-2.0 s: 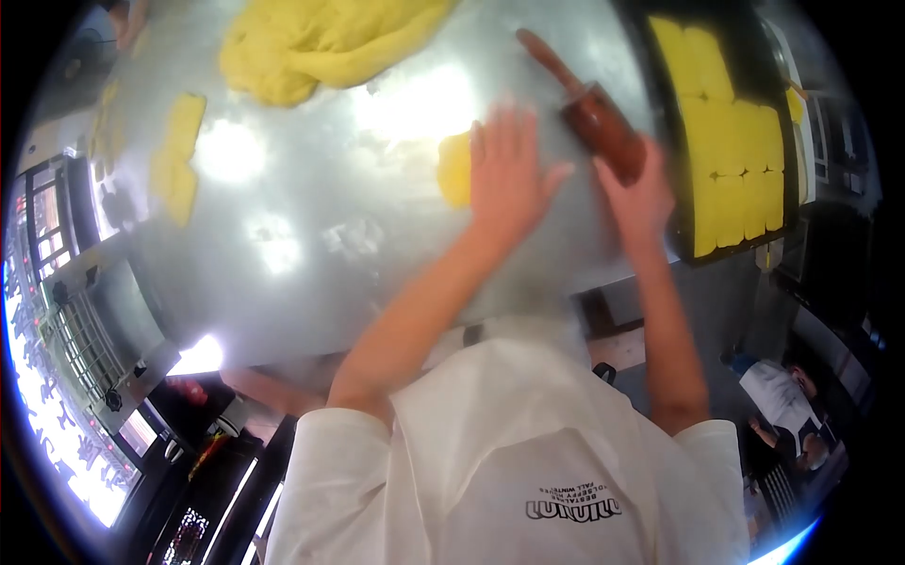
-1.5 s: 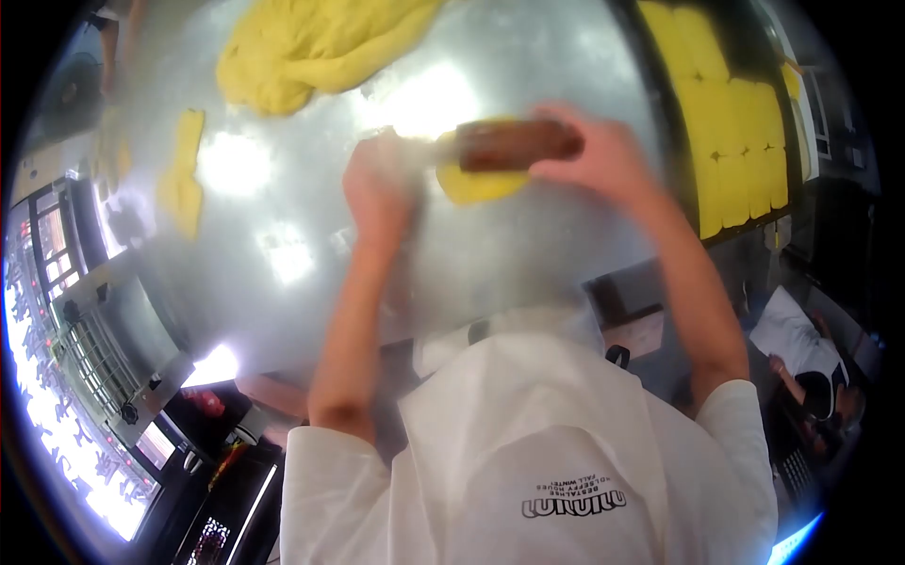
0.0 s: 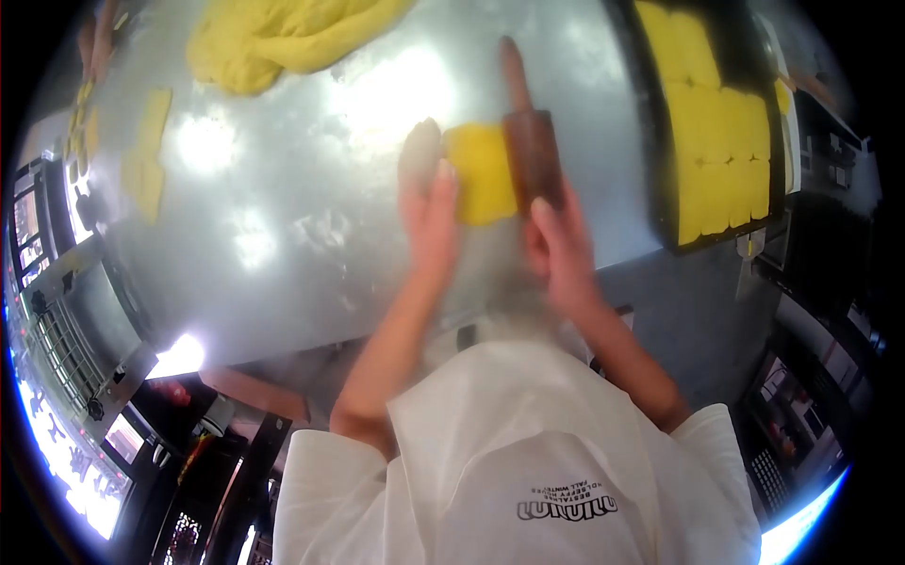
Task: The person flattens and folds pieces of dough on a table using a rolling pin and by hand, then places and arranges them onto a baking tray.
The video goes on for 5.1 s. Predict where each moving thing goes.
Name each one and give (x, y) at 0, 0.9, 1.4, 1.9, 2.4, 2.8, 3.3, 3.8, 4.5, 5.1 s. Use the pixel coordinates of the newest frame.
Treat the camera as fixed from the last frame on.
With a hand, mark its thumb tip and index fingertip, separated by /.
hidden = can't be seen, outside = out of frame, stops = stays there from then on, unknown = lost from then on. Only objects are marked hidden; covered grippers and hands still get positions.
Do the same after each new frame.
wooden rolling pin: (533, 158) (591, 138) (519, 173) (496, 162) (517, 173) (532, 185) (571, 187) (598, 159) (602, 156) (597, 144)
flat rectangular yellow dough piece: (481, 174) (515, 161) (483, 188) (483, 188) (483, 188) (477, 175) (479, 175) (489, 177) (486, 183) (491, 187)
left hand: (439, 165)/(422, 127) (536, 178)/(504, 110) (393, 140)/(390, 139) (415, 138)/(394, 165) (384, 147)/(390, 133) (447, 189)/(424, 143) (458, 205)/(419, 151) (488, 232)/(477, 161) (467, 165)/(461, 121) (493, 160)/(480, 150)
right hand: (537, 202)/(544, 174) (583, 177)/(626, 144) (545, 201)/(553, 138) (516, 172)/(532, 109) (538, 175)/(557, 135) (538, 217)/(545, 197) (571, 222)/(594, 194) (593, 194)/(626, 163) (594, 189)/(626, 165) (594, 181)/(621, 155)

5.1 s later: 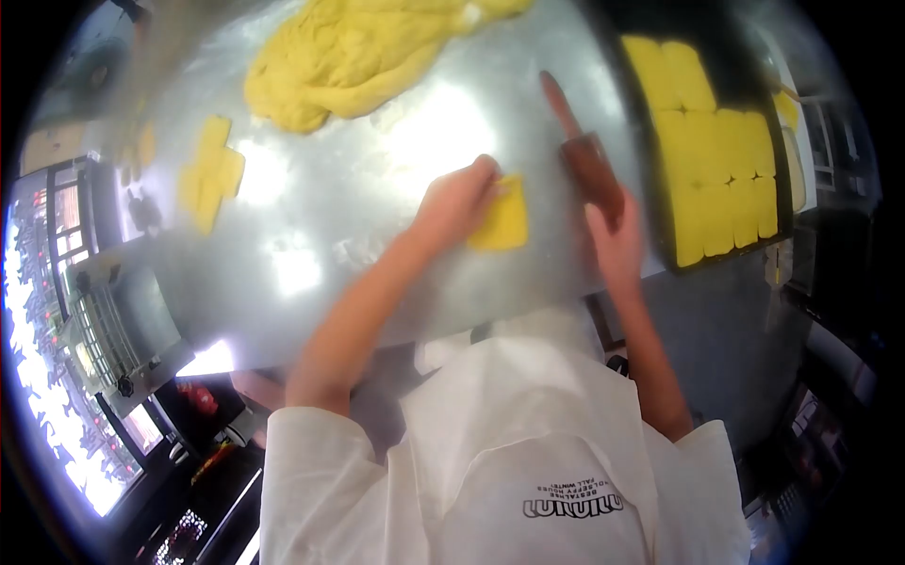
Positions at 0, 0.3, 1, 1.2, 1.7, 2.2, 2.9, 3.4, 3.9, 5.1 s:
wooden rolling pin: (593, 175) (578, 156) (565, 156) (558, 155) (557, 152) (553, 149) (520, 191) (541, 197) (544, 157) (482, 225)
flat rectangular yellow dough piece: (498, 215) (466, 196) (467, 212) (473, 216) (477, 217) (436, 210) (459, 221) (466, 218) (481, 204) (463, 209)
left hand: (500, 192)/(490, 184) (441, 175)/(436, 162) (499, 263)/(504, 241) (457, 204)/(442, 177) (468, 189)/(454, 158) (521, 198)/(471, 155) (427, 237)/(401, 215) (463, 223)/(420, 199) (503, 206)/(455, 172) (408, 233)/(407, 253)
right hand: (590, 208)/(615, 184) (584, 190)/(601, 161) (576, 186)/(590, 153) (570, 187)/(586, 152) (570, 184)/(584, 148) (564, 180)/(578, 146) (528, 222)/(540, 198) (545, 229)/(560, 214) (553, 189)/(571, 144) (497, 242)/(493, 169)

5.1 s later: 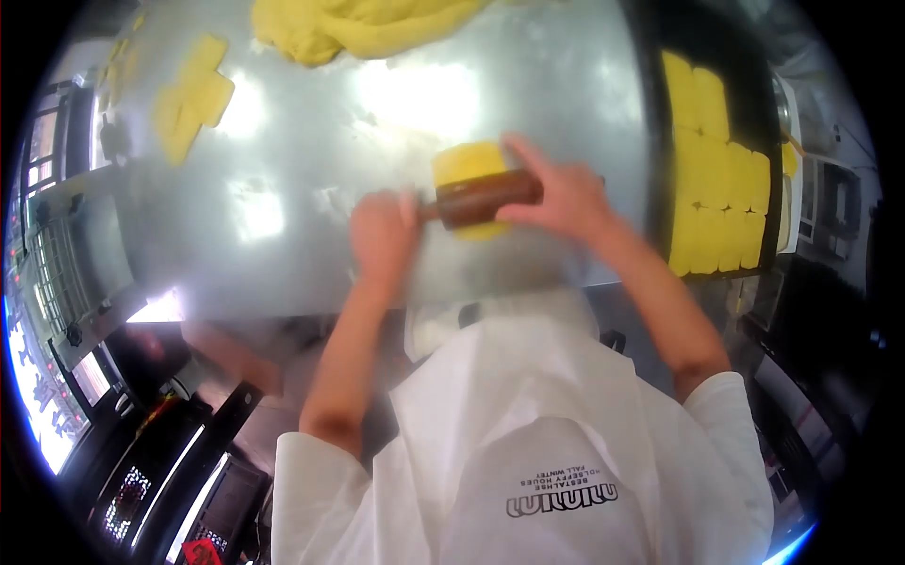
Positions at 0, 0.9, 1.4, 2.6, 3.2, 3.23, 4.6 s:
wooden rolling pin: (488, 198) (592, 134) (584, 122) (571, 120) stops
flat rectangular yellow dough piece: (474, 177) (489, 207) (447, 194) (453, 197) (444, 193) (445, 191) (459, 196)
left hand: (406, 192)/(399, 214) (482, 198)/(476, 177) (442, 241)/(449, 237) (444, 168)/(446, 140) (405, 187)/(385, 150) (404, 188)/(386, 151) (454, 163)/(451, 136)
right hand: (504, 218)/(514, 142) (608, 153)/(622, 142) (598, 142)/(615, 133) (485, 153)/(480, 141) (497, 172)/(512, 146) (492, 173)/(507, 147) (570, 152)/(611, 125)

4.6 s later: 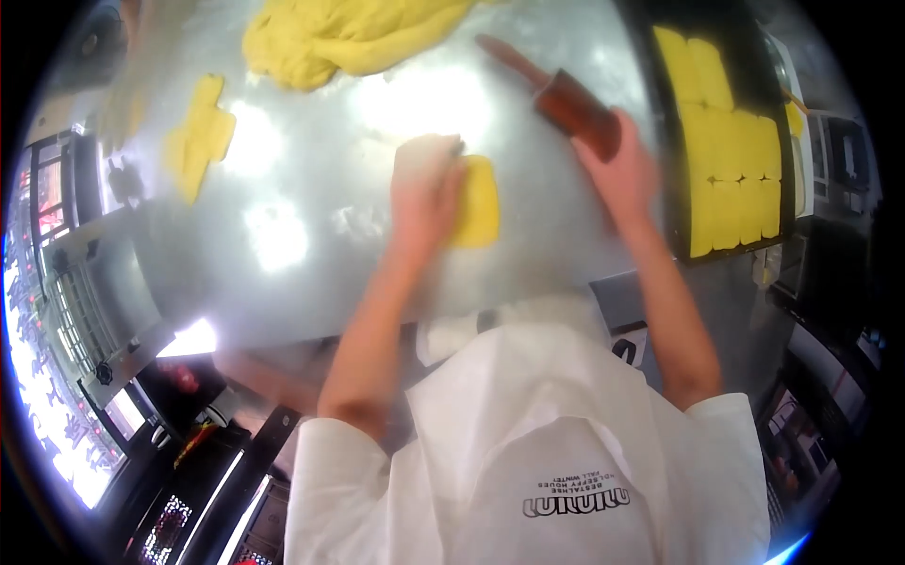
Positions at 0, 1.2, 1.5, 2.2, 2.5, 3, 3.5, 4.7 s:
wooden rolling pin: (578, 114) (465, 172) (473, 222) (479, 237) (565, 148) (584, 153) stops
flat rectangular yellow dough piece: (472, 202) (454, 211) (454, 211) (454, 211) (477, 214) (461, 218) (454, 207) (451, 213)
left hand: (463, 168)/(457, 143) (399, 158)/(380, 183) (397, 208)/(388, 230) (403, 223)/(395, 235) (484, 242)/(461, 180) (441, 234)/(403, 176) (415, 224)/(393, 178) (402, 223)/(398, 199)
right hand: (578, 142)/(615, 109) (483, 171)/(497, 126) (485, 242)/(498, 178) (493, 264)/(511, 199) (573, 171)/(595, 150) (603, 188)/(630, 162) (517, 189)/(538, 152) (454, 160)/(470, 114)

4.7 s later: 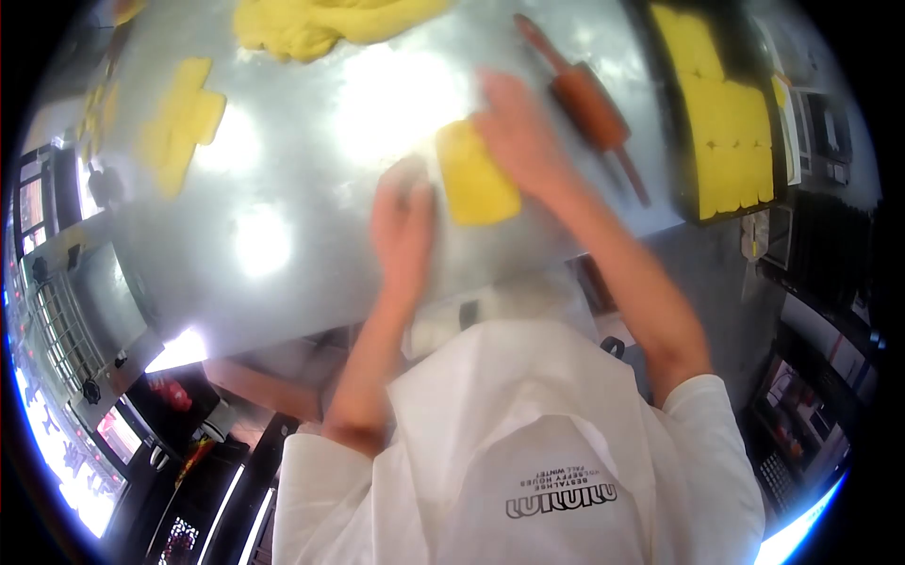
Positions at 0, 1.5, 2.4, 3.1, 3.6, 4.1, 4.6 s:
flat rectangular yellow dough piece: (477, 172) (739, 121) (741, 58) (744, 59) (736, 55) (742, 59) (740, 61)
left hand: (421, 188)/(413, 165) (692, 67)/(664, 66) (736, 42)/(731, 38) (732, 38)/(731, 27) (736, 96)/(739, 73) (737, 93)/(734, 64) (738, 93)/(734, 66)
right hand: (475, 119)/(490, 74) (751, 125)/(728, 102) (745, 75)/(741, 83) (749, 78)/(750, 88) (749, 79)/(751, 87) (724, 32)/(723, 24) (716, 32)/(714, 27)

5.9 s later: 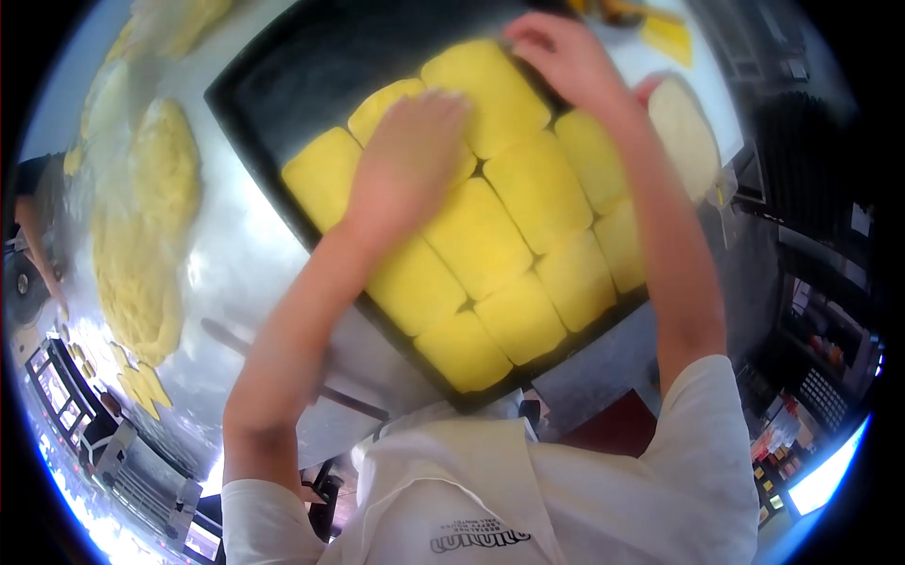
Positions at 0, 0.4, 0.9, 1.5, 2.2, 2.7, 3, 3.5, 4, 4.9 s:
left hand: (454, 152)/(466, 103) (484, 205)/(488, 151) (510, 200)/(500, 139) (497, 207)/(492, 151) (447, 372)/(460, 357) (330, 434)/(329, 428) (277, 433)/(264, 420) (281, 421)/(266, 405) (280, 415)/(256, 395) (276, 412)/(252, 392)
right hand: (519, 48)/(513, 35) (547, 92)/(539, 70) (555, 86)/(542, 62) (533, 118)/(547, 111) (521, 109)/(517, 102) (334, 389)/(324, 358) (314, 405)/(304, 370) (365, 354)/(362, 327) (531, 53)/(524, 51) (519, 70)/(513, 54)

